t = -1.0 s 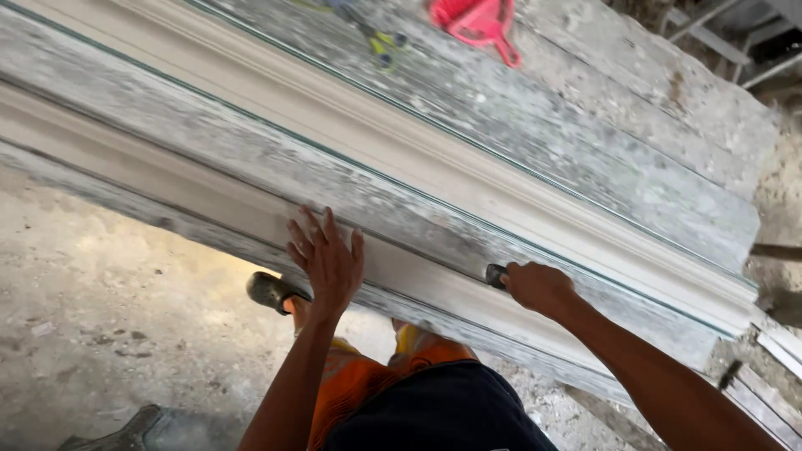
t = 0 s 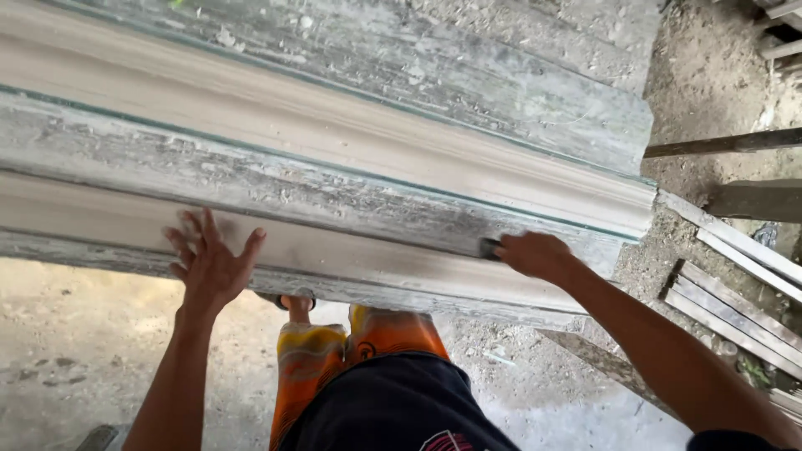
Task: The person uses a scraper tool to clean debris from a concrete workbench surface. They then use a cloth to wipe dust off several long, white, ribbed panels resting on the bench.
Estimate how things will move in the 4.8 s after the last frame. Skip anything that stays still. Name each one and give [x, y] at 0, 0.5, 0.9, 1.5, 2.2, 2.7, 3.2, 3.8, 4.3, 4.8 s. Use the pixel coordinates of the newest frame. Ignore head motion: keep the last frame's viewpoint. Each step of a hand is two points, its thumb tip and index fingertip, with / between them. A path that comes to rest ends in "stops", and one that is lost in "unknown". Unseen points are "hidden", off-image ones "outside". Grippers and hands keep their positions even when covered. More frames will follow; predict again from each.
metal scraper with dark blade: [496, 251] [499, 250] [535, 259] [575, 267] [489, 245] [572, 272] [500, 255] [547, 260] [303, 210] [25, 152]
left hand: [263, 236]/[201, 209] [266, 229]/[205, 206] [258, 240]/[190, 219] [216, 281]/[158, 284] [197, 323]/[150, 329] [202, 330]/[158, 335] [238, 300]/[194, 296] [267, 274]/[226, 261] [150, 294]/[113, 285] outside
right hand: [496, 253]/[507, 253] [499, 251]/[507, 250] [533, 261]/[537, 256] [575, 268]/[569, 264] [491, 246]/[498, 243] [566, 275]/[534, 258] [494, 265]/[463, 245] [529, 264]/[500, 249] [294, 224]/[263, 208] [4, 161]/outside

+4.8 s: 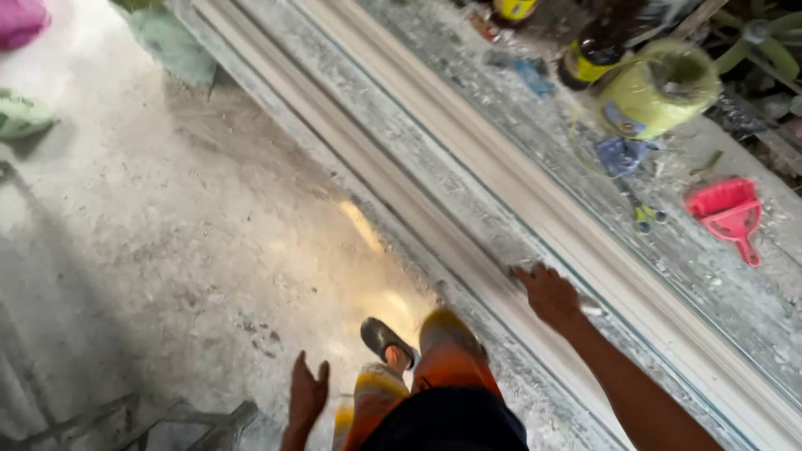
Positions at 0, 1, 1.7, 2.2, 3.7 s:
metal scraper with dark blade: [554, 292] [302, 51] [241, 7] [214, 8] outside
left hand: [327, 367]/[301, 357] [158, 135]/[138, 131] outside outside outside
right hand: [534, 288]/[515, 269] [289, 53]/[283, 44] [238, 14]/[243, 8] outside/[214, 14] [318, 21]/[333, 16]

